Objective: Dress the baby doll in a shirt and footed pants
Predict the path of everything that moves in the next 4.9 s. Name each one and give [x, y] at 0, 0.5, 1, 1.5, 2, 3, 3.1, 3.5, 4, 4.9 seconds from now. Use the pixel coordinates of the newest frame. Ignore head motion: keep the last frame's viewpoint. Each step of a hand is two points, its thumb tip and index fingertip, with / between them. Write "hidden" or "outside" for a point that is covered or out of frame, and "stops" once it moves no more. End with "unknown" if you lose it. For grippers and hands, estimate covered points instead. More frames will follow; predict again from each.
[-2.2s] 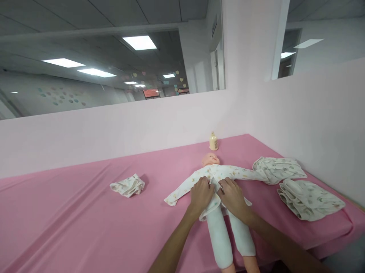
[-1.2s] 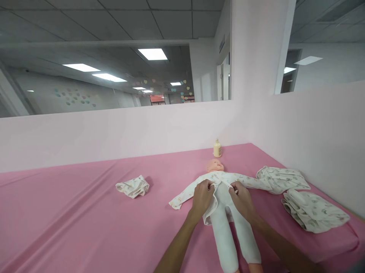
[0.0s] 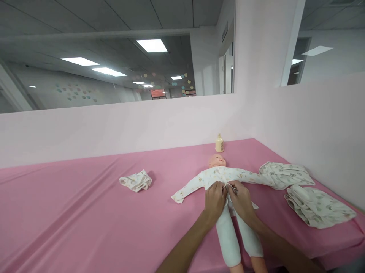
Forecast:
right hand: [229, 185]/[226, 187] [228, 189]/[223, 187] [227, 191]/[220, 186] [227, 191]/[220, 186] [227, 191]/[223, 190] [227, 190]/[223, 193] [227, 190]/[222, 192] [226, 194]/[219, 188] [225, 196]/[217, 191] [227, 191]/[224, 188]

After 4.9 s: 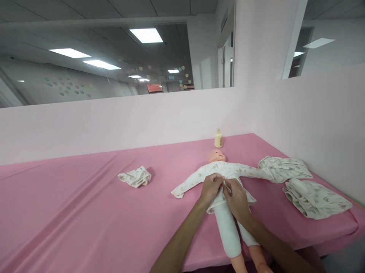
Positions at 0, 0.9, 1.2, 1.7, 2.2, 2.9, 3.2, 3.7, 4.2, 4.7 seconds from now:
left hand: [225, 177]/[224, 183] [220, 183]/[225, 184] [221, 179]/[224, 178] [223, 181]/[227, 181] [223, 184]/[227, 187] [224, 184]/[227, 187] [224, 182]/[229, 183] [226, 178]/[228, 184] stops
right hand: [226, 186]/[223, 183] [234, 175]/[233, 178] [232, 180]/[229, 179] [232, 180]/[230, 183] [231, 180]/[228, 178] [230, 184]/[227, 184] [230, 184]/[225, 182] [229, 185]/[223, 183] [228, 187]/[223, 177] [226, 190]/[225, 174]

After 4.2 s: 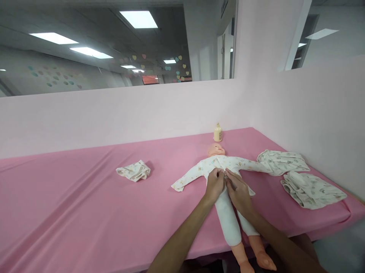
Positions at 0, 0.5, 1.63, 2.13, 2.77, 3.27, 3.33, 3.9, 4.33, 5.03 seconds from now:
white printed baby shirt: [221, 165] [222, 165] [232, 171] [232, 172] [240, 170] [228, 162] [227, 163] [222, 163] stops
left hand: [223, 171]/[225, 176] [223, 173]/[224, 171] [211, 173]/[214, 175] [211, 169]/[209, 175] [211, 205]/[212, 197] [203, 169]/[205, 172] [203, 170]/[204, 174] [209, 186]/[210, 186] [211, 190]/[210, 186] [195, 179]/[197, 178]
right hand: [228, 180]/[223, 171] [226, 183]/[225, 167] [238, 167]/[237, 169] [236, 169]/[236, 170] [245, 194]/[240, 191] [238, 161]/[235, 165] [238, 161]/[237, 165] [243, 184]/[242, 182] [241, 185]/[237, 177] [241, 176]/[241, 178]

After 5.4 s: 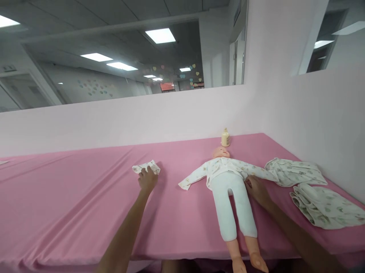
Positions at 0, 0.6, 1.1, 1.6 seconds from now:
white printed footed pants: [147, 168] [183, 168] [229, 237] outside
left hand: [154, 174]/[148, 169] [177, 166]/[173, 166] [223, 210]/[220, 191] [226, 191]/[212, 181]
right hand: [245, 182]/[246, 186] [218, 188]/[222, 170] [235, 197]/[226, 193] [281, 181]/[255, 168]

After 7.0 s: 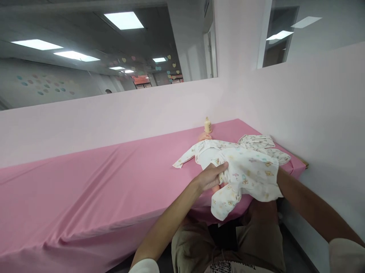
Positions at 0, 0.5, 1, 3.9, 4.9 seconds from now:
white printed footed pants: [244, 176] [230, 175] [220, 182] [219, 205] [213, 195]
left hand: [228, 163]/[233, 164] [224, 160]/[231, 160] [205, 164]/[206, 164] [213, 189]/[213, 182] [205, 196]/[204, 194]

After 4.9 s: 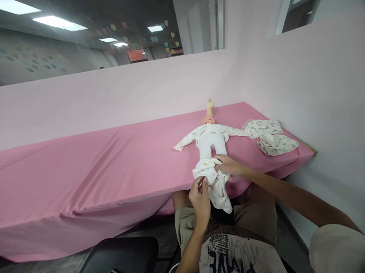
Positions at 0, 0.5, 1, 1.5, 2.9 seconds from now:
white printed footed pants: [213, 179] [207, 169] [205, 163] [205, 167] [205, 172]
left hand: [205, 180]/[204, 177] [211, 178]/[203, 170] [207, 171]/[200, 166] [199, 171]/[195, 164] [197, 176]/[189, 166]
right hand: [216, 168]/[212, 165] [210, 157]/[209, 155] [209, 152]/[208, 151] [206, 160]/[211, 158] [204, 162]/[205, 163]

